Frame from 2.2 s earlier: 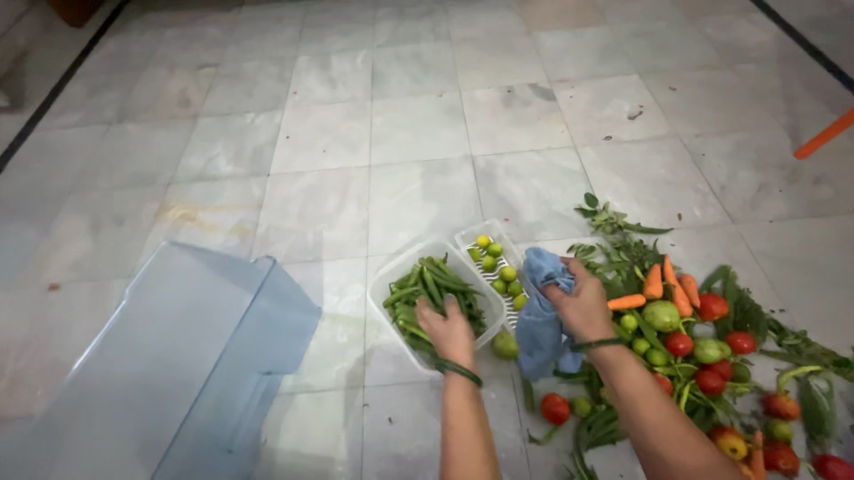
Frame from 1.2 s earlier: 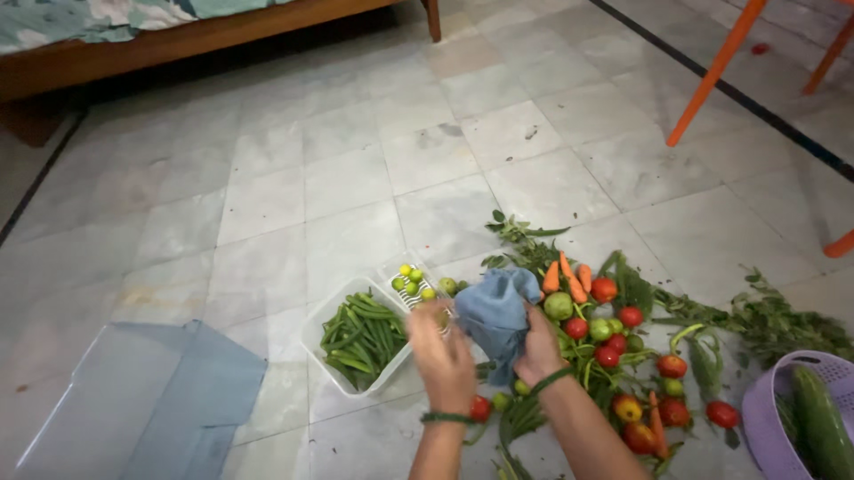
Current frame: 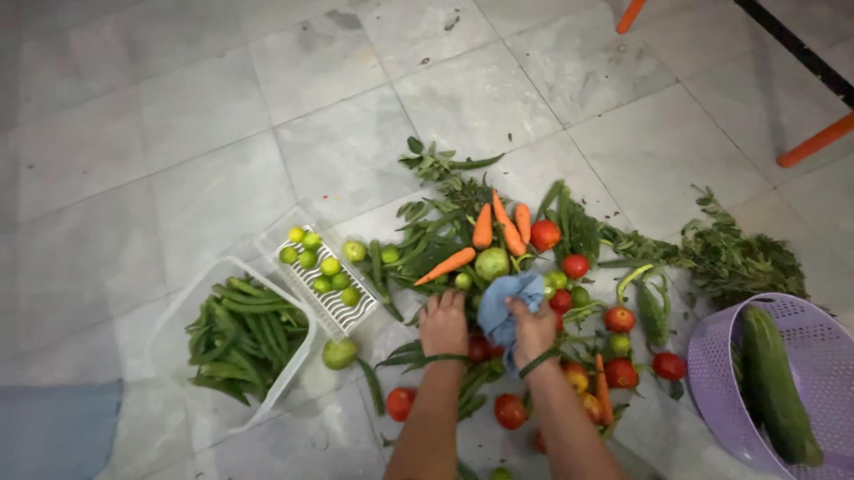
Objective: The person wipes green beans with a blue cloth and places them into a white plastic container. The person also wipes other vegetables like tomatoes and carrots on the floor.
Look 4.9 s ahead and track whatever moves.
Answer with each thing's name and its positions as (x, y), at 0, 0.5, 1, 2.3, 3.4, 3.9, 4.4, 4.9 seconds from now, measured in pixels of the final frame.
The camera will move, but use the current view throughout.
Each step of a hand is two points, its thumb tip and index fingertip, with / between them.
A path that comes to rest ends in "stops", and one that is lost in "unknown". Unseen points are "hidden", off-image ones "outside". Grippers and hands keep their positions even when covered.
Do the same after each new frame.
blue cloth: (507, 307) (502, 308) (417, 353) outside outside (227, 466) (279, 332) (442, 289)
small handful of okra pods: hidden (408, 300) hidden outside hidden hidden (189, 377) hidden
left hand: (458, 308)/(462, 293) (423, 320)/(421, 309) (373, 330)/(400, 291) outside/(124, 443) outside (222, 367)/(233, 353) (205, 363)/(201, 353) (378, 318)/(380, 305)
right hand: (511, 299)/(520, 288) (510, 299)/(512, 289) (412, 399)/(410, 352) outside outside outside/(244, 469) (300, 360)/(292, 324) (440, 293)/(446, 276)

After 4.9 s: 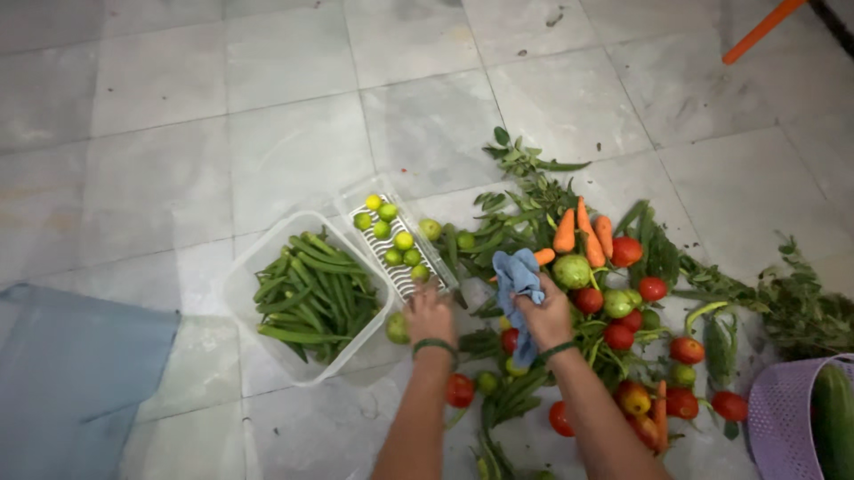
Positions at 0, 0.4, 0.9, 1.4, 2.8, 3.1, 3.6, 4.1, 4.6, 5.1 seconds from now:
blue cloth: (518, 291) (588, 273) (588, 276) (612, 283) (661, 388) outside hidden outside outside outside
long thin carrot: (536, 259) (536, 259) (522, 291) (458, 333) stops
bunch of long okra pods: hidden hidden hidden hidden (538, 362) (553, 413) hidden outside outside outside
left hand: (445, 307)/(448, 294) (450, 287)/(457, 280) (510, 314)/(490, 278) (537, 264)/(547, 231) (556, 426)/(512, 363) outside/(540, 409) unknown
right hand: (517, 294)/(523, 279) (588, 274)/(604, 252) (590, 279)/(600, 263) (616, 283)/(627, 273) (673, 442)/(665, 394) outside unknown

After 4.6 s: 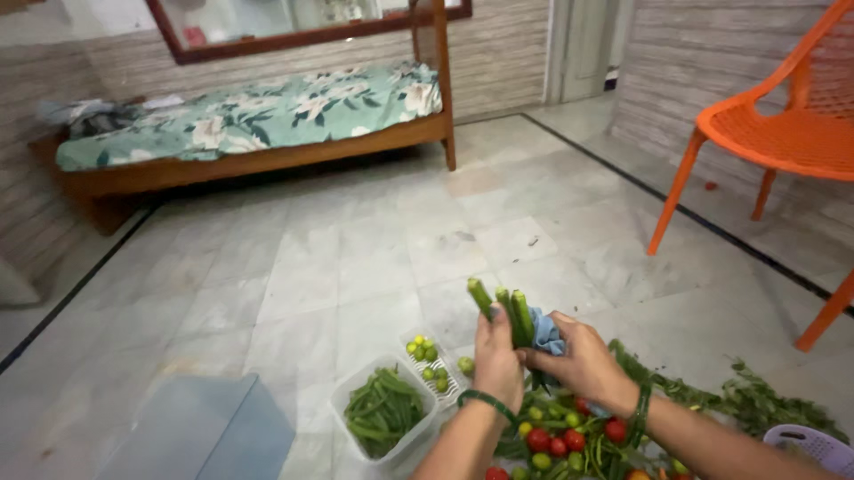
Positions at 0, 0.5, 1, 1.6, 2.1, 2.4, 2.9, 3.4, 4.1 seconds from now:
blue cloth: (546, 333) (544, 326) (527, 318) (525, 323) (477, 330) (576, 317) (503, 323) (552, 309) (536, 291)
bunch of long okra pods: (504, 315) (508, 322) (484, 322) (484, 327) (435, 317) (420, 306) (467, 322) (462, 343) (482, 328)
left hand: (501, 310)/(509, 301) (512, 325)/(512, 313) (495, 309)/(501, 307) (480, 300)/(487, 288) (446, 300)/(461, 282) (385, 287)/(406, 269) (481, 301)/(484, 279) (452, 297)/(451, 299) (463, 294)/(480, 291)
right hand: (524, 355)/(542, 338) (531, 351)/(541, 328) (521, 370)/(530, 319) (515, 360)/(531, 326) (494, 360)/(463, 325) (596, 321)/(563, 308) (493, 344)/(491, 315) (558, 331)/(552, 309) (537, 314)/(533, 261)

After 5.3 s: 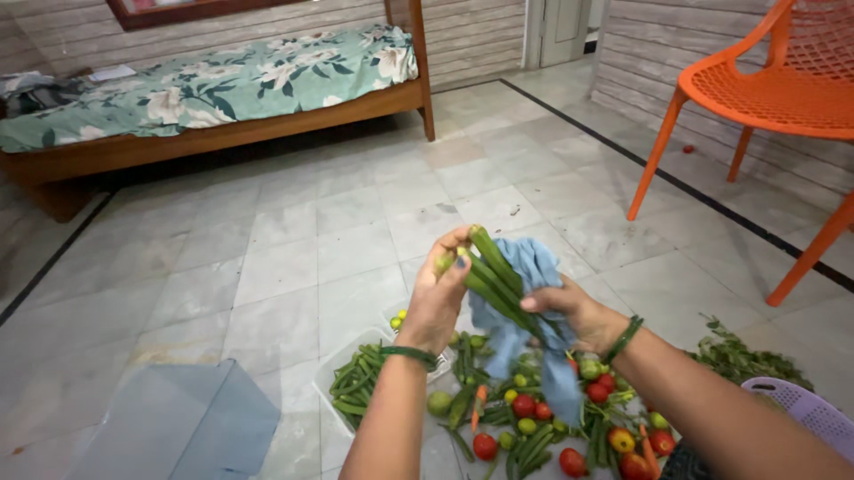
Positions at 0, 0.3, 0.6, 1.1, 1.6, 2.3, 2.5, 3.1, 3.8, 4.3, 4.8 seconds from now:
blue cloth: (531, 307) (512, 326) (546, 268) (465, 290) (492, 287) (497, 297) (513, 325) (497, 274) (537, 323) (504, 317) (527, 261)
bunch of long okra pods: (494, 283) (480, 312) (457, 292) hidden hidden (436, 256) (425, 269) (478, 277) (454, 284) (449, 276) (500, 276)
left hand: (468, 257)/(472, 232) (449, 252)/(450, 236) (412, 236)/(410, 223) (425, 257)/(395, 232) (458, 249)/(421, 224) (457, 251)/(474, 243) (425, 249)/(436, 237) (458, 266)/(503, 269) (452, 258)/(460, 253) (451, 265)/(461, 250) (519, 297)/(521, 279)
right hand: (525, 309)/(502, 294) (501, 304)/(486, 295) (545, 265)/(540, 252) (490, 331)/(454, 296) (504, 327)/(479, 269) (496, 320)/(480, 278) (532, 331)/(499, 302) (514, 306)/(494, 266) (565, 327)/(511, 313) (524, 327)/(494, 307) (532, 256)/(501, 235)

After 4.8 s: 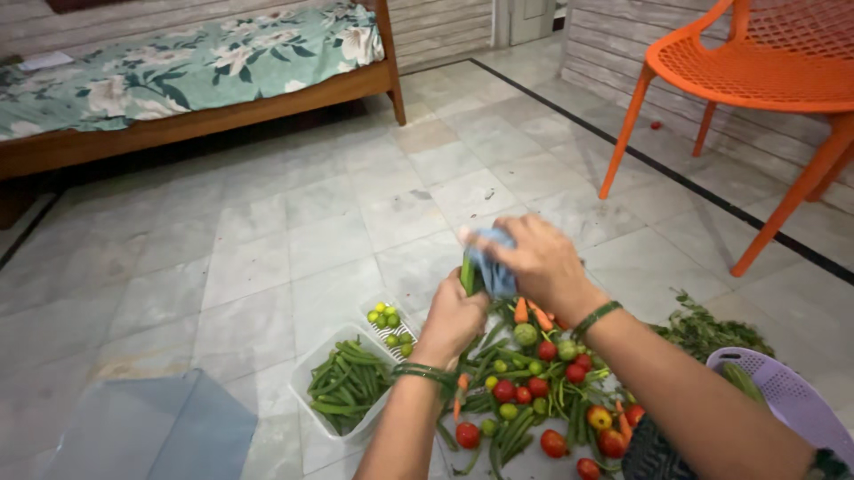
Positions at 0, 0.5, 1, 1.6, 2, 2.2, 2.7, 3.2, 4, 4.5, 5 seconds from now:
blue cloth: (492, 260) (467, 295) (444, 331) (431, 350) (507, 333) (521, 327) (566, 317) (547, 321) (507, 313) (415, 288) (444, 291)
bunch of long okra pods: (468, 275) (424, 295) (407, 324) (343, 367) (343, 367) (343, 367) (343, 367) (343, 367) hidden hidden hidden
single okra pod: hidden hidden hidden hidden hidden hidden hidden (504, 332) (486, 309) (402, 263) (402, 282)
left hand: (488, 295)/(490, 277) (437, 284)/(435, 272) (425, 327)/(413, 323) (365, 373)/(351, 373) (440, 367)/(436, 358) (476, 368)/(471, 358) (508, 341)/(507, 330) (493, 330)/(489, 323) (473, 266)/(481, 259) (395, 268)/(400, 265) (412, 280)/(427, 268)
right hand: (498, 254)/(466, 234) (475, 317)/(446, 278) (442, 328)/(428, 296) (426, 345)/(426, 322) (505, 324)/(505, 305) (522, 325)/(521, 298) (566, 312)/(568, 302) (548, 319)/(546, 309) (492, 287)/(490, 306) (431, 311)/(409, 273) (450, 295)/(433, 269)

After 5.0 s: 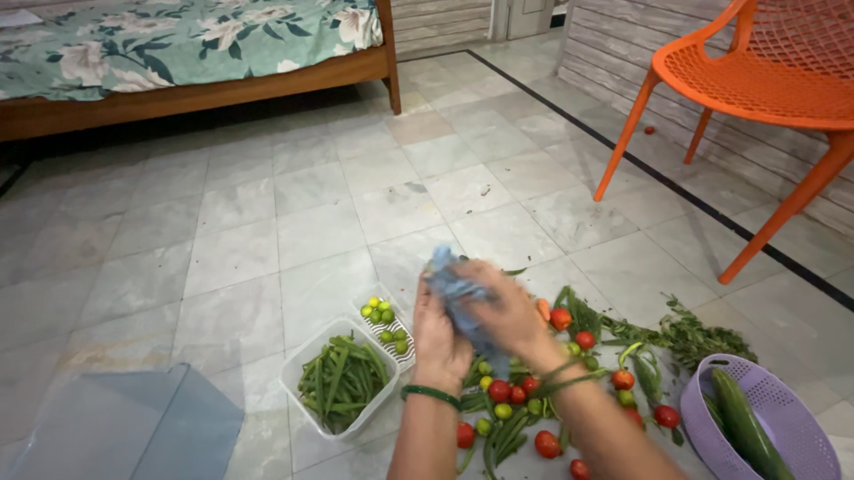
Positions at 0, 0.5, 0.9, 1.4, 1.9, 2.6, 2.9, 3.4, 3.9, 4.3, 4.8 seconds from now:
blue cloth: (460, 296) (471, 339) (476, 330) (435, 355) (438, 362) (519, 365) (477, 343) (534, 334) (508, 334) (487, 343) (517, 350)
single okra pod: (407, 280) (405, 296) (417, 286) (400, 314) (373, 360) stops
left hand: (422, 281)/(437, 268) (375, 281)/(389, 268) (395, 275)/(404, 263) (396, 369)/(377, 351) (423, 370)/(417, 357) (465, 367)/(462, 357) (464, 352)/(464, 334) (455, 313)/(455, 305) (475, 321)/(474, 315) (462, 327)/(465, 325) (417, 348)/(415, 346)
right hand: (467, 301)/(449, 272) (484, 347)/(470, 337) (450, 314)/(456, 310) (410, 335)/(422, 334) (436, 364)/(442, 355) (514, 345)/(515, 346) (482, 352)/(474, 329) (526, 328)/(530, 317) (508, 314)/(505, 321) (479, 329)/(479, 338) (517, 332)/(519, 337)

